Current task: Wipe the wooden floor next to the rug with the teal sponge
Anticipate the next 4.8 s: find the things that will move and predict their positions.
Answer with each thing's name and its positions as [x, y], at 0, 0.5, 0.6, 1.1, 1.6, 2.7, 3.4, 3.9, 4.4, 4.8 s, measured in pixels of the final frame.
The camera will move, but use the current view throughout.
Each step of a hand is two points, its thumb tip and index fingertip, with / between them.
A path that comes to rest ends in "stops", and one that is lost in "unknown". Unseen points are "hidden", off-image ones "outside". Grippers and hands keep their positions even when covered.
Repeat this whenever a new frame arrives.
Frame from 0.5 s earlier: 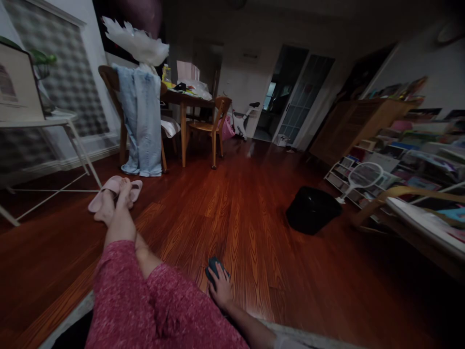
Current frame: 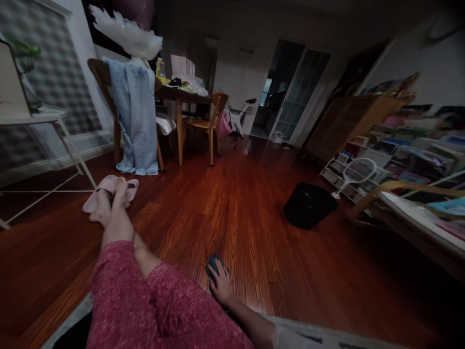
teal sponge: [213, 267] [269, 268] [274, 269] [186, 251] [246, 237] [215, 257] [189, 244] [239, 270] [185, 247] [247, 279]
right hand: [212, 281]/[208, 266] [263, 272]/[263, 262] [264, 267]/[267, 258] [182, 262]/[180, 252] [241, 241]/[241, 235] [261, 268]/[260, 258] [265, 271]/[266, 259] stops

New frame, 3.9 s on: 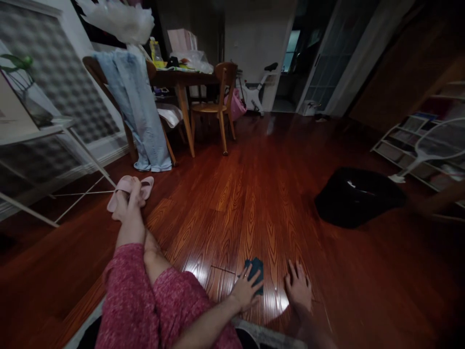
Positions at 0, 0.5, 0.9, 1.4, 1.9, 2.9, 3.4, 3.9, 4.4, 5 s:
teal sponge: [254, 274] [196, 246] [264, 286] [202, 245] [266, 299] [264, 294] [180, 244] [260, 281] [201, 245] [263, 282]
left hand: [259, 298]/[263, 278] [207, 250]/[202, 240] [270, 316]/[271, 292] [214, 253]/[209, 241] [268, 328]/[274, 308] [265, 323]/[270, 305] [191, 247]/[186, 239] [268, 315]/[270, 292] [219, 250]/[215, 238] [267, 309]/[271, 291]

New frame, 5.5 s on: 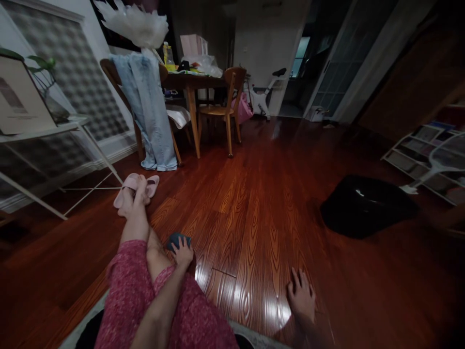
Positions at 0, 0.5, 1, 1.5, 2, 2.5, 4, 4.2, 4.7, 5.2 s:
teal sponge: [178, 242] [248, 264] [213, 240] [207, 244] [251, 275] [198, 247] [202, 218] [242, 234] [224, 229] [200, 236]
left hand: [189, 245]/[185, 236] [260, 297]/[258, 270] [220, 252]/[221, 241] [220, 255]/[215, 242] [258, 297]/[261, 282] [214, 251]/[209, 242] [212, 223]/[205, 217] [250, 249]/[249, 237] [226, 240]/[229, 231] [211, 241]/[205, 232]

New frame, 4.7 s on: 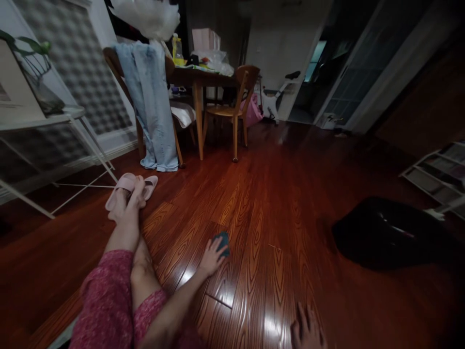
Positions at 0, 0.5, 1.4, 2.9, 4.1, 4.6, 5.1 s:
teal sponge: [222, 243] [195, 250] [206, 260] [242, 289] [212, 271] [258, 321] [231, 285]
left hand: [223, 256]/[227, 246] [206, 257]/[201, 245] [214, 275]/[213, 258] [243, 314]/[247, 291] [220, 294]/[219, 269] [218, 277]/[213, 259] [239, 322]/[237, 291]

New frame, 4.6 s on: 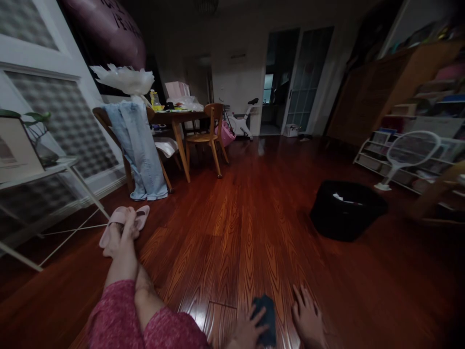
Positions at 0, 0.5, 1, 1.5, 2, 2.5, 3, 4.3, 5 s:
teal sponge: [264, 319] [234, 290] [245, 289] [237, 289] [256, 312] [264, 307] [328, 332] [263, 289] [293, 303]
left hand: [220, 286]/[213, 271] [246, 323]/[241, 296] [252, 314]/[252, 292] [249, 325]/[244, 292] [238, 319]/[236, 287] [201, 314]/[201, 290] [199, 312]/[198, 292] [198, 311]/[199, 296] [197, 311]/[198, 297]
right hand: [296, 303]/[294, 287] [296, 304]/[294, 287] [297, 304]/[295, 288] [298, 304]/[295, 288] [263, 302]/[262, 285] [255, 317]/[255, 297] [314, 331]/[317, 317] [254, 296]/[256, 284] [277, 300]/[283, 288]

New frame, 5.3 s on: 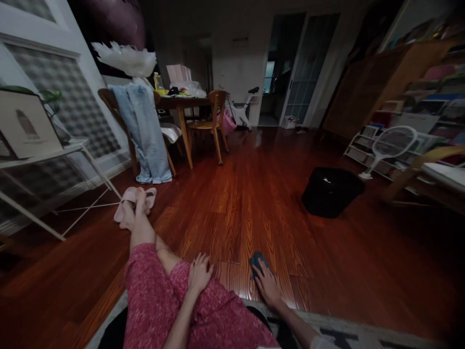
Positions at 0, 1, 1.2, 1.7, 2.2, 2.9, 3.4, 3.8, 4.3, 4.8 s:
teal sponge: [259, 264] [263, 274] [300, 272] [252, 249] [294, 272] [235, 270] [299, 269] [230, 259] [281, 270] [238, 262]
right hand: [255, 276]/[252, 266] [263, 292]/[258, 278] [296, 283]/[291, 272] [247, 258]/[245, 249] [292, 283]/[288, 272] [235, 285]/[228, 273] [289, 269]/[293, 261] [230, 271]/[226, 262] [280, 280]/[275, 269] [236, 278]/[233, 265]

